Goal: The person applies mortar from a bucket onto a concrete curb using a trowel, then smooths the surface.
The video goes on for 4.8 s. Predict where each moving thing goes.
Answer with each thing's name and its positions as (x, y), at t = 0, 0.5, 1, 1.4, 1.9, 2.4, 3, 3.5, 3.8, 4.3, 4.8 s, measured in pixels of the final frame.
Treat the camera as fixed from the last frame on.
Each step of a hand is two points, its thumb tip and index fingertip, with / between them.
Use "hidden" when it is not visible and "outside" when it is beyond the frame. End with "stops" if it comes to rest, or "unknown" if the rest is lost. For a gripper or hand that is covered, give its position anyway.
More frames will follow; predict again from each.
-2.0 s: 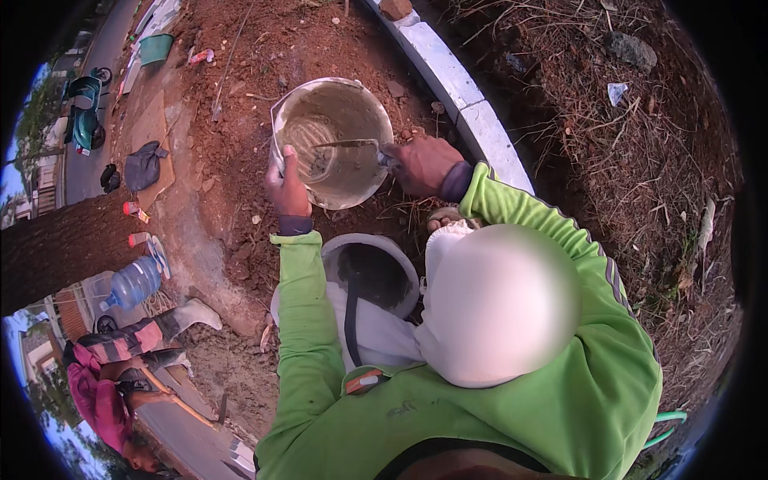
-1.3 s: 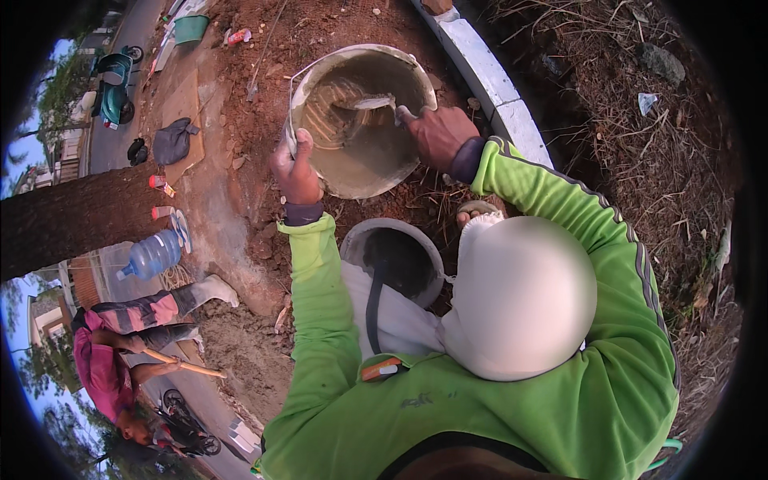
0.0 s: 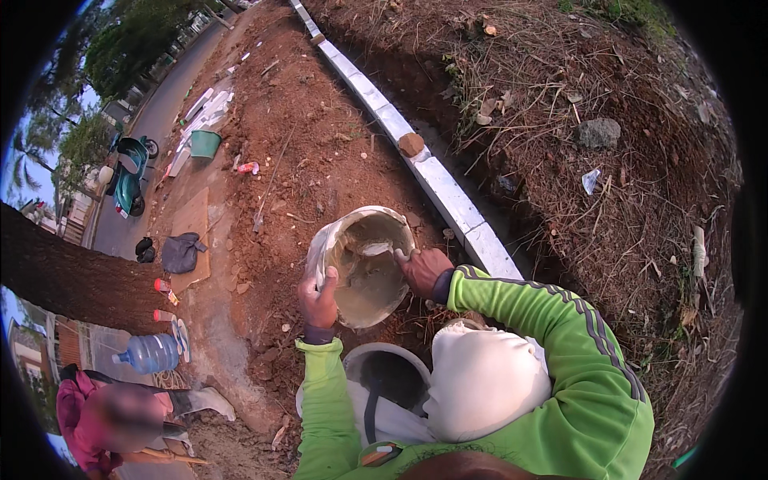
steel trowel with wooden handle: (384, 250) (370, 232) (376, 278) (383, 269) (481, 180) (481, 160) (454, 185) (447, 199) (435, 209) (440, 215) (421, 229)
white cement-stained bucket, nearly empty: (364, 266) (352, 267) (367, 276) (337, 261) (297, 297) (246, 354) (292, 439) (280, 419) (276, 427) stops
left hand: (330, 271)/(326, 262) (331, 263)/(320, 246) (330, 272)/(318, 245) (285, 276)/(289, 266) (253, 319)/(259, 311) (228, 384)/(231, 374) (287, 450)/(301, 447) (297, 442)/(302, 435) (319, 434)/(326, 434) (279, 418)/(284, 417) (327, 376)/(326, 366)
right hand: (409, 273)/(401, 261) (401, 256)/(402, 250) (397, 292)/(398, 290) (413, 269)/(399, 287) (486, 201)/(492, 184) (478, 191)/(492, 187) (464, 221)/(470, 210) (460, 242)/(466, 228) (454, 250)/(461, 246) (454, 260)/(463, 260) (436, 280)/(444, 272)

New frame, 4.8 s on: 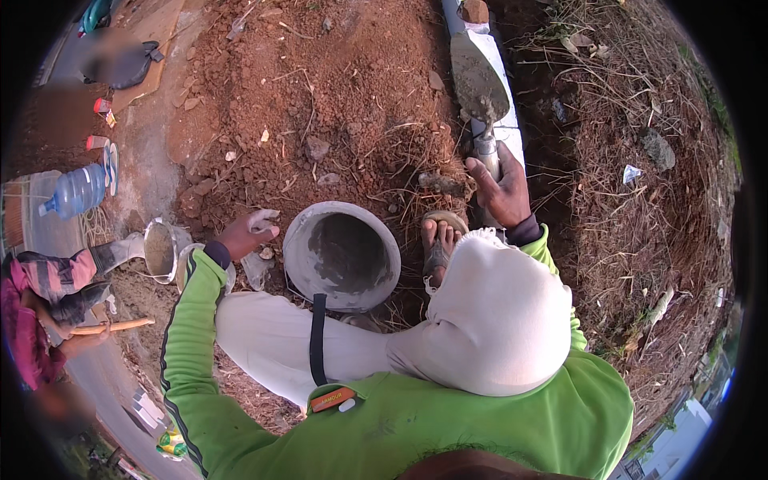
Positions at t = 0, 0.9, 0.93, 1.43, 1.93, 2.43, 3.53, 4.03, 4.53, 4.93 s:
steel trowel with wooden handle: (481, 98) (561, 349) (568, 371) (683, 325) (620, 371) outside outside (594, 8) outside outside
white bucket of mortar: (162, 250) (162, 250) (162, 250) (162, 250) (162, 250) (162, 250) (261, 201) (260, 129) outside outside
left hand: (276, 228)/(276, 214) (263, 454)/(264, 457) (259, 458)/(260, 462) outside (208, 479)/(216, 476) (130, 398)/(153, 402) (215, 168)/(228, 177) (237, 33)/(238, 47) outside outside
right hand: (472, 164)/(480, 160) (544, 399)/(550, 397) (545, 417)/(550, 417) (631, 422)/(637, 411) (592, 433)/(592, 422) (636, 18)/(627, 12) (602, 9)/(604, 18) (613, 24)/(623, 40) outside/(498, 0) outside

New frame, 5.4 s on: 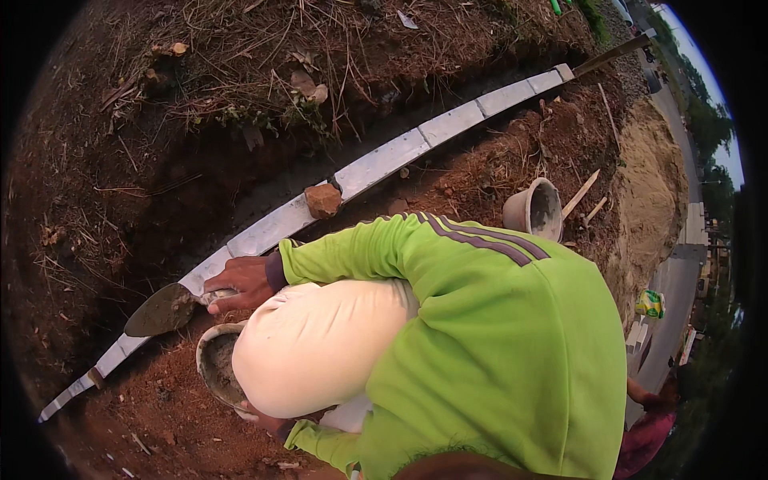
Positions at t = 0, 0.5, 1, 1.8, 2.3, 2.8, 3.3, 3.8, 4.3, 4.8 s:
steel trowel with wooden handle: (172, 307) (219, 324) (260, 337) (220, 216) (206, 313) (235, 331) (261, 340) (183, 277) (212, 314) (270, 331)
white bucket of mortar: (228, 364) (246, 324) (250, 314) (256, 340) (258, 319) (253, 310) (253, 319) (259, 329) (252, 318) (250, 313)
left hand: (251, 398)/(239, 401) (236, 405)/(234, 384) (236, 396)/(231, 377) (241, 401)/(238, 382) (239, 388)/(236, 376) (235, 382)/(234, 366) (236, 391)/(229, 373) (247, 398)/(243, 382) (236, 392)/(234, 379) (235, 392)/(230, 371)
right hand: (216, 311)/(214, 296) (251, 308)/(238, 292) (273, 329)/(265, 314) (250, 210)/(247, 199) (235, 290)/(223, 285) (259, 306)/(250, 297) (269, 339)/(274, 320) (216, 272)/(218, 257) (234, 283)/(218, 273) (276, 326)/(274, 313)

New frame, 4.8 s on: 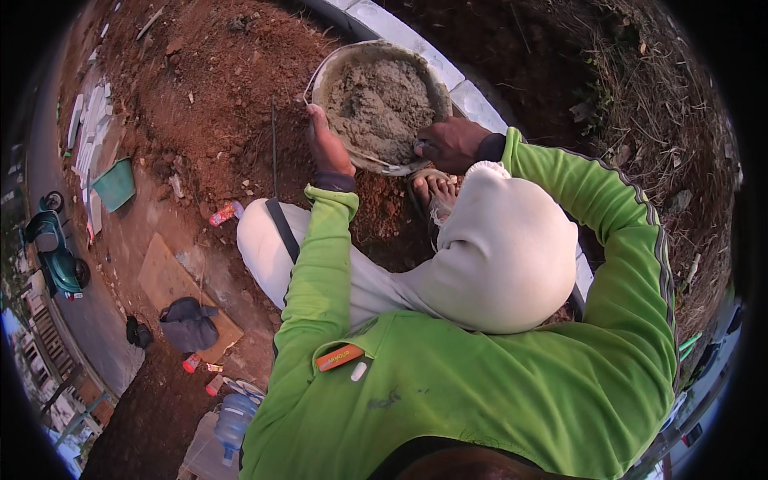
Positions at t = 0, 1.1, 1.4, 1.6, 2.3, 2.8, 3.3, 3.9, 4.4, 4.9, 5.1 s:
steel trowel with wooden handle: (408, 142) (430, 57) (397, 109) (404, 102) (409, 108) (439, 13) (396, 96) (416, 137) (400, 111) outside (417, 27)
white bucket of mortar: (379, 108) (360, 111) (390, 115) (379, 118) (363, 114) (359, 115) (374, 112) (400, 113) (375, 111) (366, 111) (367, 112)
left hand: (310, 105)/(323, 95) (303, 112)/(310, 105) (337, 111)/(335, 99) (320, 109)/(325, 104) (288, 121)/(304, 111) (296, 116)/(308, 109) (321, 115)/(327, 111) (348, 105)/(351, 96) (302, 120)/(308, 111) (300, 122)/(311, 116) (313, 122)/(318, 114)
right hand: (422, 150)/(428, 144) (469, 104)/(466, 83) (433, 138)/(434, 129) (458, 132)/(462, 123) (439, 118)/(440, 143) (462, 51)/(464, 44) (452, 112)/(446, 99) (427, 150)/(439, 144) (432, 122)/(427, 142) (435, 18)/(437, 17) (457, 67)/(456, 55)

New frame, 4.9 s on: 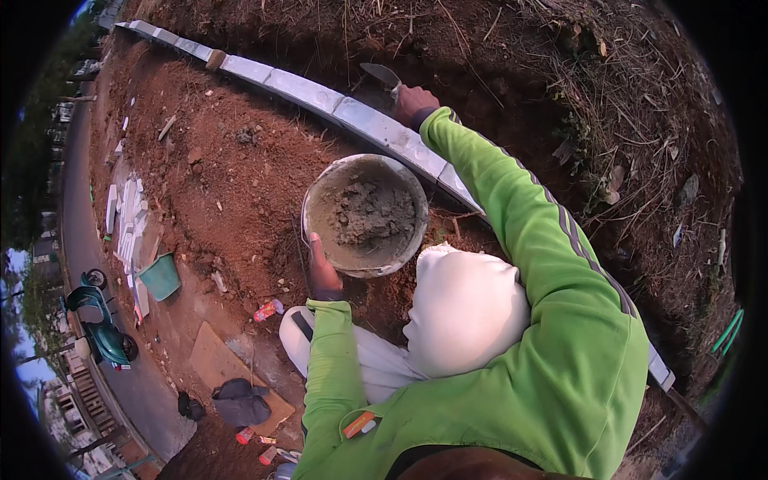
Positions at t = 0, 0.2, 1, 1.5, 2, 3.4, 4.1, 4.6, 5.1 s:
steel trowel with wooden handle: (383, 78) (381, 133) (400, 240) (334, 81) (383, 138) (375, 215) (343, 83) (444, 206) (462, 221)
white bucket of mortar: (365, 215) (365, 216) (377, 210) (365, 222) (367, 214) (361, 223) (355, 229) (362, 216) (368, 195)
left hand: (309, 238)/(320, 227) (320, 237)/(325, 225) (316, 229)/(315, 216) (306, 246)/(318, 235) (331, 242)/(326, 228) (297, 234)/(310, 223) (295, 242)/(310, 233) (313, 210)/(321, 202) (324, 206)/(332, 202)
right hand: (401, 107)/(404, 103) (425, 161)/(423, 147) (416, 247)/(422, 241) (361, 109)/(363, 101) (421, 174)/(420, 157) (404, 228)/(420, 241) (367, 104)/(371, 97) (475, 218)/(483, 207) (504, 295)/(509, 285)

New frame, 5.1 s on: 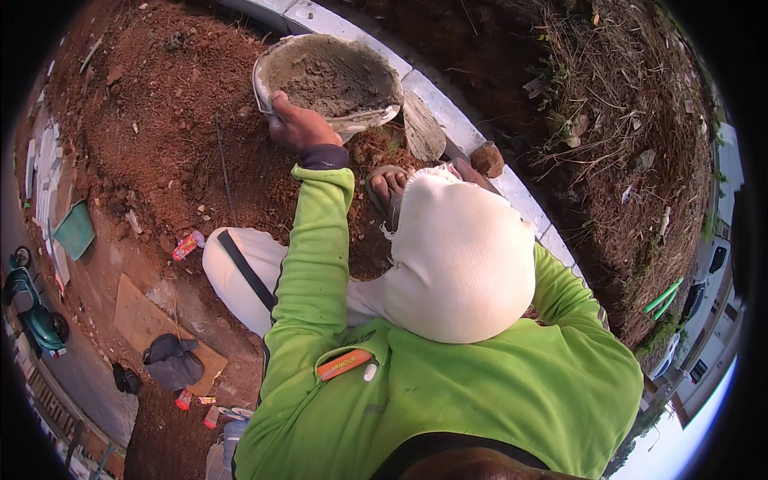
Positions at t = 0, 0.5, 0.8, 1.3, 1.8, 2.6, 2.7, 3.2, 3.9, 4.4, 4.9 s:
steel trowel with wooden handle: (426, 132) (426, 65) (419, 84) (377, 63) (308, 66) (273, 130) (275, 134) (276, 110) (326, 128) (345, 89) (294, 151)
white bucket of mortar: (328, 86) (321, 94) (324, 98) (320, 117) (315, 113) (299, 116) (295, 118) (309, 113) (299, 119) (312, 120) (312, 120)
left hand: (274, 93)/(280, 95) (276, 111)/(278, 111) (276, 120)/(277, 117) (277, 125)/(275, 115) (230, 112)/(252, 119) (218, 121)/(237, 107) (216, 124)/(237, 108) (226, 120)/(244, 105) (222, 119)/(236, 104) (246, 99)/(236, 79) (288, 91)/(278, 57)
right hand: (468, 214)/(471, 206) (451, 112)/(461, 102) (436, 129)/(444, 114) (433, 97)/(426, 81) (347, 69)/(348, 63) (319, 123)/(332, 124) (325, 128)/(337, 130) (310, 114)/(315, 112) (375, 117)/(381, 110) (403, 109)/(394, 84) (331, 99)/(324, 92)

